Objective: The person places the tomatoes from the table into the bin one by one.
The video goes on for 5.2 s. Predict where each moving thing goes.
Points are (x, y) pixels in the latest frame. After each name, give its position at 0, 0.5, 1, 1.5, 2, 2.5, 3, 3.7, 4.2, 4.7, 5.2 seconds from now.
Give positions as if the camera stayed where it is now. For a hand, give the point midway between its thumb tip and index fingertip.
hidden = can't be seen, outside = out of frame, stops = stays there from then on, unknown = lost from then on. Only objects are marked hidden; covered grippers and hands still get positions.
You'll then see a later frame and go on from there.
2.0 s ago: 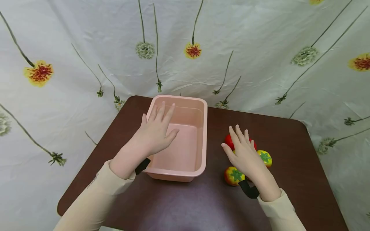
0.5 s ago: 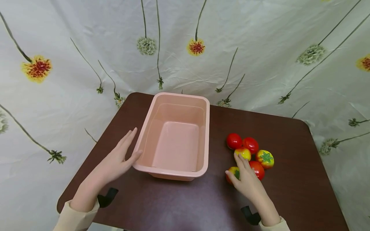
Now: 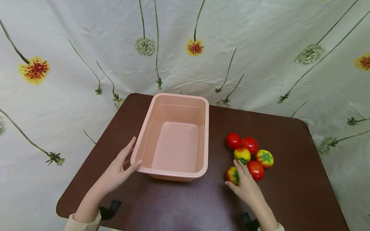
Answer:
pink plastic bin: (176, 137) (176, 137) (175, 137) (175, 137) (175, 137) (176, 137) (178, 136) (182, 136) (186, 136) stops
yellow-red tomato with green stem: (233, 176) (233, 176) (233, 176) (233, 176) (232, 175) (232, 173) (235, 164) (235, 148) (231, 138) (214, 133) (197, 145)
left hand: (132, 149) (133, 151) (134, 152) (135, 152) (135, 151) (135, 151) (137, 149) (142, 148) (146, 147) stops
right hand: (223, 170) (222, 172) (223, 174) (224, 175) (223, 173) (223, 170) (226, 161) (227, 145) (223, 134) (206, 131) (187, 144)

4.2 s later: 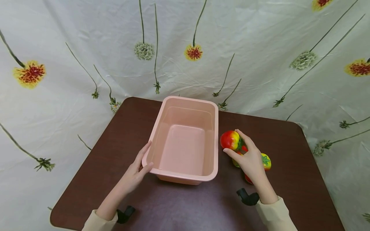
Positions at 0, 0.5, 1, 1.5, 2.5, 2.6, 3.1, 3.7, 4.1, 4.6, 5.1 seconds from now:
yellow-red tomato with green stem: (231, 141) (214, 136) (198, 149) (198, 161) (197, 169) stops
red tomato: (249, 179) (249, 179) (249, 179) (249, 179) (249, 179) (249, 179) (249, 179) (249, 179) (259, 171) (257, 171) (256, 172)
right hand: (223, 138) (206, 134) (188, 148) (188, 156) (237, 142) (243, 143) (253, 153) (252, 166) (250, 170) (245, 170) (244, 171)

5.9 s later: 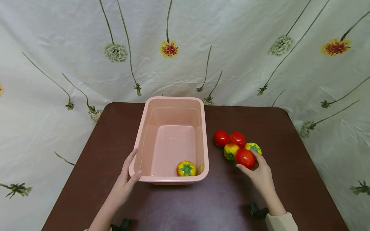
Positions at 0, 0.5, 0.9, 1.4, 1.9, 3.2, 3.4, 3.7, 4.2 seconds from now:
red tomato: (245, 158) (235, 142) (217, 131) (202, 130) (192, 135) (189, 148) (189, 152) (188, 133) (188, 133)
right hand: (237, 156) (226, 140) (209, 130) (194, 129) (183, 134) (179, 147) (178, 147) (181, 143) (204, 132)

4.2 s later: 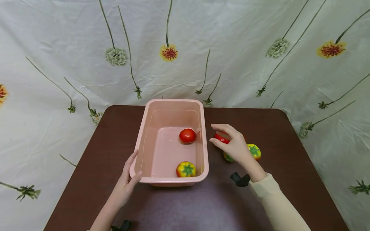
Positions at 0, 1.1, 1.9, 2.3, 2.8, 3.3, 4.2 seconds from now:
yellow-red tomato with green stem: (253, 151) (253, 151) (251, 151) (251, 151) (252, 150) (253, 145) (236, 133)
right hand: (203, 133) (239, 140) (242, 149) (242, 150) (243, 149) (244, 143) (228, 131)

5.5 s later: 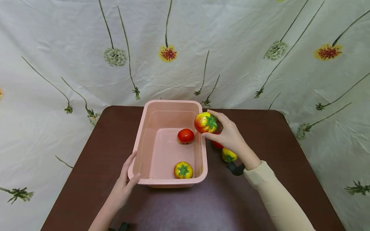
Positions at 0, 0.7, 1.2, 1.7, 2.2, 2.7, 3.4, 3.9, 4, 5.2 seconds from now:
yellow-red tomato with green stem: (206, 123) (188, 134) (186, 138) (185, 143) (186, 149) stops
right hand: (198, 122) (179, 134) (177, 139) (175, 144) (176, 145) (187, 134) (213, 134) (217, 141) (218, 142) (219, 150)

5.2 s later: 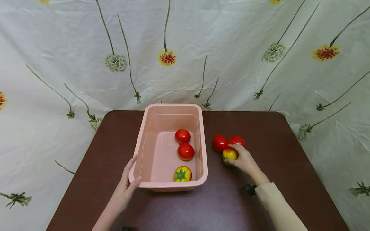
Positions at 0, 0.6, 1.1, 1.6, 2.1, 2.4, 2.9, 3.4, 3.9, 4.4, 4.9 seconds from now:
yellow-red tomato with green stem: (230, 155) (231, 157) (230, 157) (228, 154) (225, 150) (225, 145) (222, 141) (221, 135) (218, 132) (213, 130) (208, 128)
right hand: (219, 152) (220, 154) (219, 154) (217, 151) (216, 148) (215, 143) (214, 139) (212, 132) (209, 129) (205, 126) (199, 124)

